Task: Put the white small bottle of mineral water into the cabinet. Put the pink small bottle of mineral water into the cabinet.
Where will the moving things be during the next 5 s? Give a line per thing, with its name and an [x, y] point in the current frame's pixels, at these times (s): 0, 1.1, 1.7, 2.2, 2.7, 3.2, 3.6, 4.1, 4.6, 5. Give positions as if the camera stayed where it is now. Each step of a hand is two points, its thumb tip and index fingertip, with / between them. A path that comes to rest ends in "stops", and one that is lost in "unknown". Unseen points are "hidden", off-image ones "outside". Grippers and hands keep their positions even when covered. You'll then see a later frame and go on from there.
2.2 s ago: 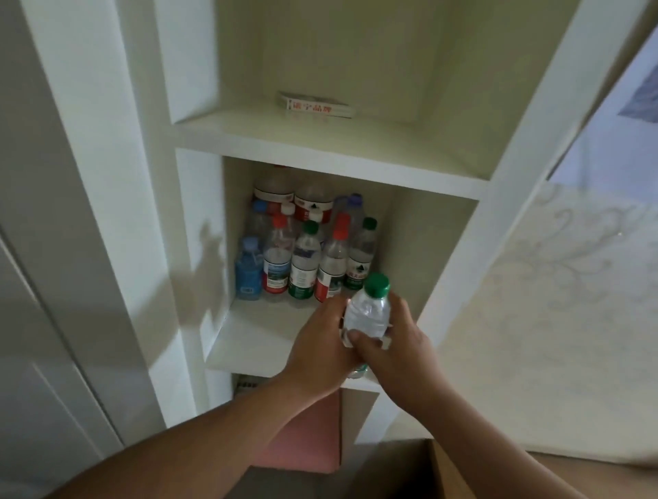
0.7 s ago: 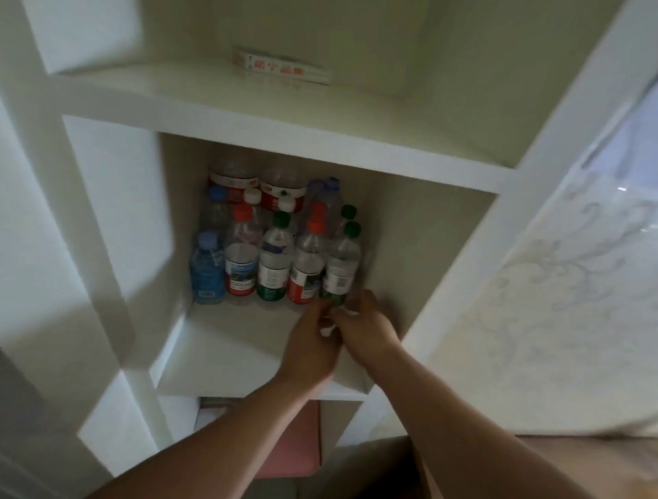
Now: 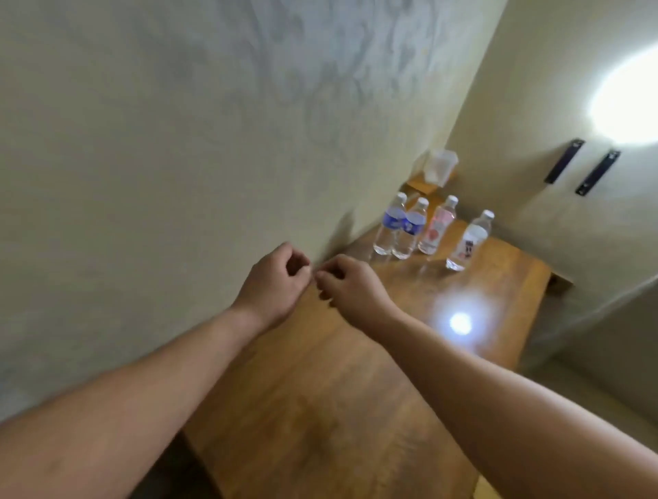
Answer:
white-labeled water bottle: [470, 242] [483, 239] [432, 241] [4, 359] outside outside outside outside stops
left hand: [310, 269]/[307, 268] [472, 252]/[470, 231] [426, 271]/[422, 242] [95, 370]/[52, 313] outside outside outside outside outside [263, 310]/[239, 331]
right hand: [322, 280]/[319, 284] [465, 239]/[480, 228] [411, 253]/[423, 228] [31, 379]/[31, 318] outside outside outside outside outside [268, 329]/[266, 310]

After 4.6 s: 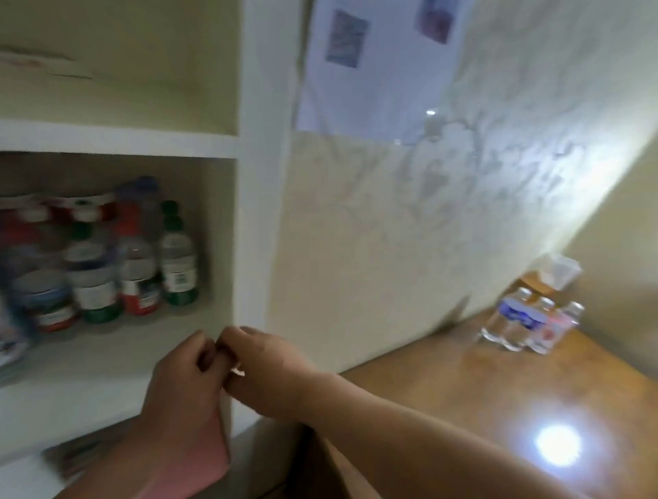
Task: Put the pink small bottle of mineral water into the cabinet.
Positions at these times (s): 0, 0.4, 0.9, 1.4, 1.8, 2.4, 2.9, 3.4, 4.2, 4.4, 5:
pink-labeled water bottle: [555, 329] [555, 329] [555, 329] [560, 330] [599, 362] [396, 318] [140, 313] [88, 299] [64, 308] stops
left hand: [232, 353]/[207, 378] [449, 356]/[433, 366] [608, 365]/[591, 351] [589, 329]/[562, 316] [599, 363]/[602, 345] [415, 338]/[397, 314] [144, 328]/[123, 300] [83, 327]/[44, 308] [89, 310]/[85, 298] [178, 302]/[164, 315] [522, 351]/[514, 348]
right hand: [229, 375]/[229, 356] [448, 373]/[445, 357] [588, 367]/[593, 365] [574, 325]/[576, 321] [598, 354]/[611, 346] [385, 345]/[396, 311] [105, 347]/[124, 304] [35, 319]/[68, 285] [77, 291]/[104, 297] [185, 330]/[220, 348] [543, 367]/[560, 380]

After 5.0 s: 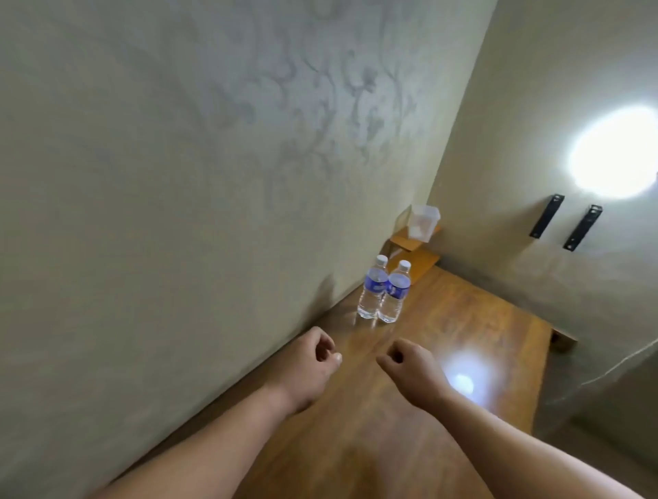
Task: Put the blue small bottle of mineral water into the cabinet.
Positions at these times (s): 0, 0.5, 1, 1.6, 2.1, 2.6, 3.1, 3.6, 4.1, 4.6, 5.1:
blue-labeled water bottle: [395, 292] [397, 294] [406, 312] [217, 366] outside outside outside outside hidden hidden hidden
left hand: [341, 354]/[332, 353] [398, 319]/[393, 314] [393, 324]/[385, 315] [220, 394]/[200, 367] outside outside outside outside outside [339, 338]/[327, 347] [372, 302]/[357, 279]
right hand: [378, 358]/[395, 368] [397, 299]/[417, 282] [402, 308]/[414, 291] [186, 384]/[203, 346] outside outside outside outside outside [378, 348]/[398, 355] [373, 285]/[390, 264]

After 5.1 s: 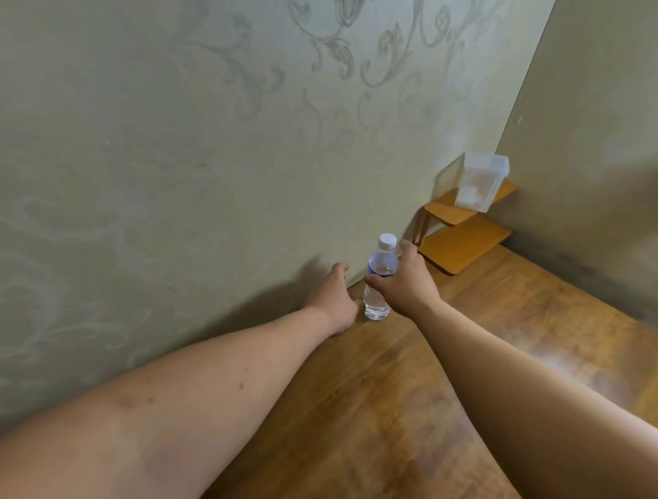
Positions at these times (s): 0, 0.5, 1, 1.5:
blue-labeled water bottle: [380, 277] [373, 290] [240, 353] outside
left hand: [361, 302]/[346, 264] [351, 324]/[341, 279] [249, 399]/[241, 342] unknown
right hand: [365, 278]/[401, 245] [361, 294]/[376, 267] [178, 373]/[217, 312] unknown

